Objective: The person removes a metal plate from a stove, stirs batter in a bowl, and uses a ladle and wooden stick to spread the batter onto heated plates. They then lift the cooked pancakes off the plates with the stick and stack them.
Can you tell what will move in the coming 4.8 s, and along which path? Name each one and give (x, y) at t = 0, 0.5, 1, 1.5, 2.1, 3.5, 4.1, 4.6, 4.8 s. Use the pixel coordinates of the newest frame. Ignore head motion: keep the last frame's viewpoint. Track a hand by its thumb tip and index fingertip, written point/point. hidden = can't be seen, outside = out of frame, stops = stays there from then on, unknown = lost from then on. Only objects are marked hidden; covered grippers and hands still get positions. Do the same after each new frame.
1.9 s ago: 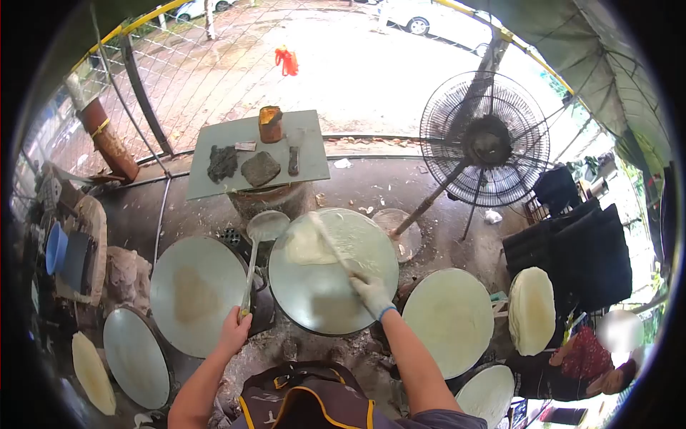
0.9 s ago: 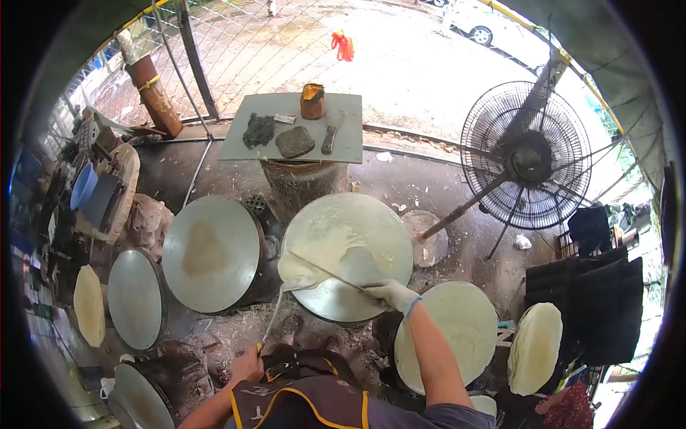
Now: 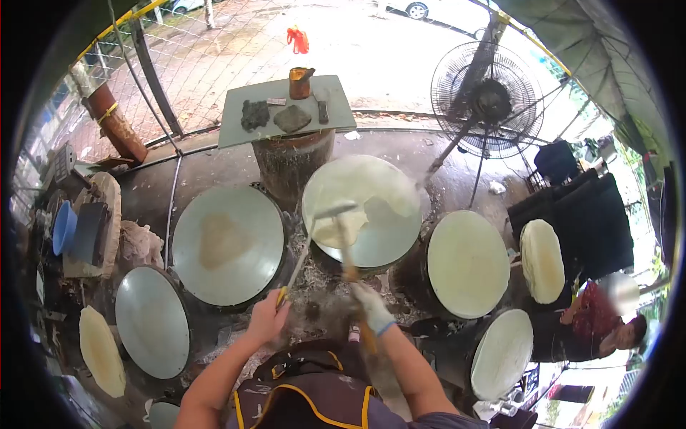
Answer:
long-handled metal ladle: (303, 254) (199, 269) (219, 295) (326, 300) (367, 281) (346, 272) (364, 241) (304, 266) (243, 233)
flat wooden spreading stick: (350, 273) (307, 273) (356, 276) (384, 284) (418, 255) (409, 234) (404, 256) (385, 262) (349, 259)
left hand: (287, 307)/(281, 293) (201, 317)/(206, 313) (223, 355)/(228, 342) (333, 359)/(332, 345) (371, 337)/(369, 326) (348, 307)/(345, 304) (360, 278)/(361, 276) (317, 316)/(317, 309) (262, 287)/(260, 279)
right hand: (354, 285)/(350, 279) (308, 276)/(313, 273) (346, 290)/(343, 289) (394, 300)/(393, 295) (425, 271)/(424, 264) (413, 240)/(406, 236) (411, 271)/(405, 265) (391, 281)/(389, 269) (357, 277)/(355, 264)

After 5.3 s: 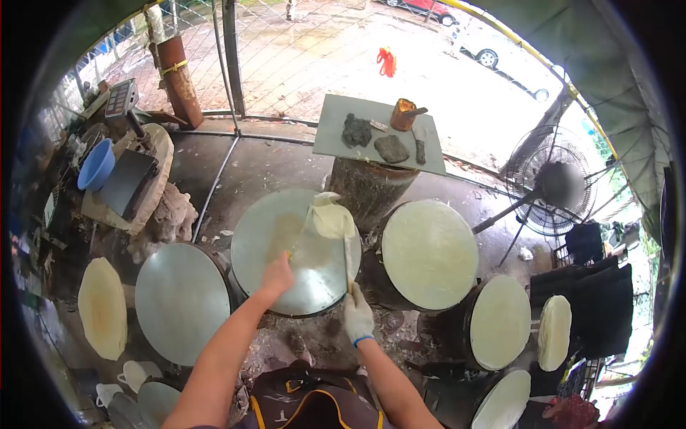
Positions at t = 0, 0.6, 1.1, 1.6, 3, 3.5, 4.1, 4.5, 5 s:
long-handled metal ladle: (303, 231) (257, 224) (240, 234) (215, 264) (209, 342) (227, 364) (197, 379) (178, 402) (203, 406)
flat wooden spreading stick: (349, 279) (337, 267) (294, 247) (319, 242) (307, 263) (324, 271) (329, 324) (279, 329) (319, 336)
left hand: (287, 269)/(284, 256) (238, 261)/(242, 239) (210, 272)/(217, 253) (198, 307)/(199, 288) (249, 370)/(244, 366) (266, 391)/(261, 387) (222, 413)/(220, 406) outside/(199, 428) outside/(223, 427)
right hand: (348, 295)/(355, 285) (329, 276)/(334, 271) (301, 257)/(300, 254) (318, 257)/(323, 249) (323, 258)/(324, 264) (340, 266)/(336, 269) (322, 338)/(319, 329) (277, 345)/(278, 338) (317, 345)/(315, 343)

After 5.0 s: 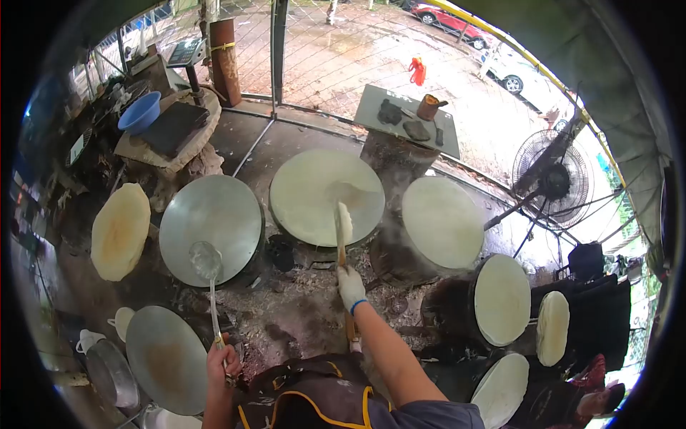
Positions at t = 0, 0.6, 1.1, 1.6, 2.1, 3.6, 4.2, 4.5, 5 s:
long-handled metal ladle: (213, 306) (307, 284) (307, 271) (304, 267) (324, 259) (334, 216) (222, 408) outside outside
flat wooden spreading stick: (343, 261) (379, 254) (390, 228) (387, 228) (392, 216) (364, 230) (330, 268) (246, 371) outside
left hand: (224, 347)/(227, 336) (323, 329)/(322, 321) (323, 315)/(320, 306) (309, 305)/(310, 299) (328, 296)/(329, 291) (345, 255)/(346, 256) (247, 428)/(255, 425) outside outside
right hand: (340, 267)/(337, 270) (391, 267)/(387, 266) (398, 239)/(396, 238) (384, 237)/(385, 235) (387, 224)/(387, 218) (369, 238)/(369, 229) (342, 281)/(337, 273) (263, 383)/(255, 374) outside

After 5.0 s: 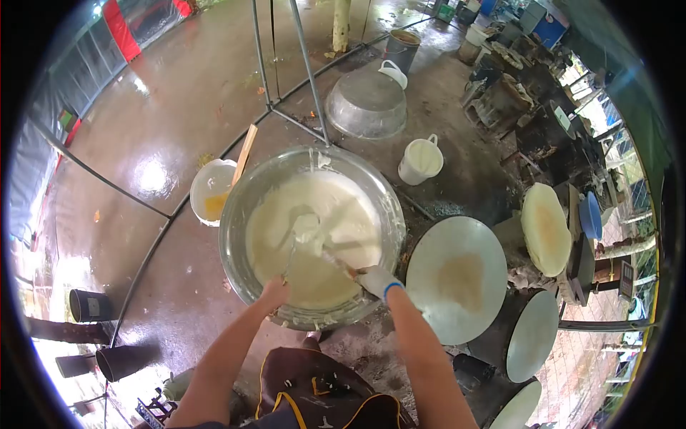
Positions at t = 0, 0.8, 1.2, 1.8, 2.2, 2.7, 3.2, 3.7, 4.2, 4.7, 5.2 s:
long-handled metal ladle: (293, 252) (285, 156) (448, 365) (571, 361) (550, 345) (560, 320) (561, 305) (554, 308) (542, 312) (535, 301) (512, 353)
flat wooden spreading stick: (348, 269) (410, 239) (474, 348) (523, 387) (530, 381) (544, 357) (541, 362) (550, 343) (547, 353) (555, 352) (557, 353)
left hand: (285, 282)/(284, 286) (297, 259)/(287, 250) (434, 389)/(425, 397) (554, 378)/(554, 375) (535, 350)/(539, 345) (545, 321)/(547, 316) (541, 303)/(555, 298) (534, 302)/(547, 301) (521, 316)/(532, 310) (516, 335)/(513, 327) (494, 378)/(496, 372)
right hand: (358, 275)/(357, 272) (416, 265)/(395, 244) (476, 359)/(470, 342) (516, 398)/(520, 391) (525, 386)/(524, 386) (540, 366)/(538, 366) (540, 364)/(539, 363) (549, 351)/(546, 348) (550, 359)/(547, 353) (556, 356)/(552, 354) (556, 360)/(552, 357)

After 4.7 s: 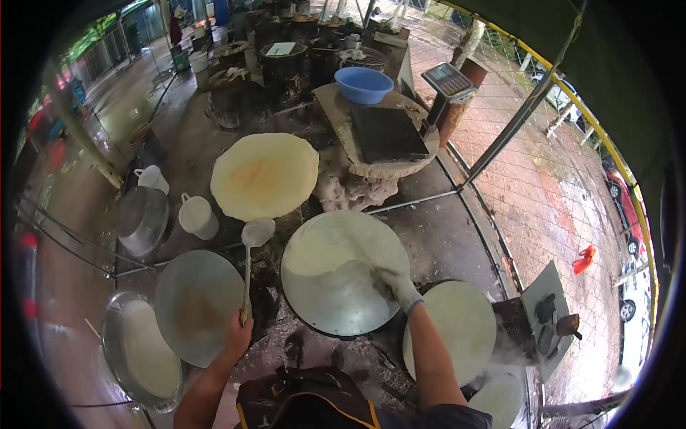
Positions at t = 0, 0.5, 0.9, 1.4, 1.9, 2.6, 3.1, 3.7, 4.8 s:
long-handled metal ladle: (248, 270) (283, 332) (291, 339) (282, 335) (179, 302) (179, 346) (257, 379) (265, 365) (294, 368)
flat wooden spreading stick: (375, 268) (386, 262) (371, 279) (361, 330) (292, 335) (318, 355) (360, 368) (397, 325) (378, 321)
left hand: (251, 320)/(247, 313) (276, 370)/(272, 364) (281, 383)/(277, 373) (261, 373)/(257, 359) (178, 352)/(183, 343) (184, 388)/(185, 379) (262, 421)/(264, 411) (261, 403)/(263, 394) (284, 398)/(286, 399)
right hand: (379, 272)/(375, 272) (390, 273)/(384, 272) (378, 285)/(374, 282) (369, 344)/(365, 337) (279, 343)/(285, 338) (309, 363)/(310, 358) (362, 381)/(363, 374) (395, 333)/(401, 324) (382, 332)/(379, 323)

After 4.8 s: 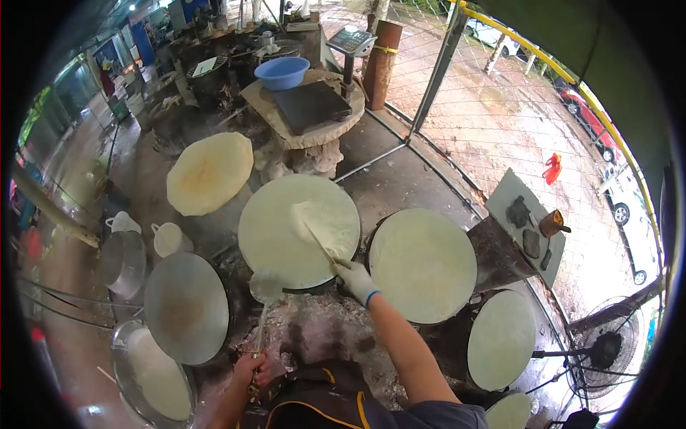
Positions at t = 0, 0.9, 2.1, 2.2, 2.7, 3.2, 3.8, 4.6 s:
long-handled metal ladle: (262, 322) (243, 280) (158, 292) (154, 294) (141, 300) (134, 325) (129, 344) (143, 395)
flat wooden spreading stick: (331, 257) (349, 266) (190, 310) (202, 314) (180, 313) (188, 310) (182, 315) (176, 301)
left hand: (261, 355)/(263, 357) (249, 322)/(251, 323) (161, 326)/(157, 319) (156, 326)/(152, 319) (146, 335)/(138, 319) (133, 357)/(130, 341) (145, 378)/(142, 371) (163, 409)/(164, 406)
right hand: (337, 266)/(335, 260) (350, 281)/(348, 274) (194, 324)/(202, 315) (200, 327)/(209, 318) (182, 324)/(188, 317) (189, 318)/(195, 313) (184, 316)/(187, 309) (177, 301)/(179, 301)

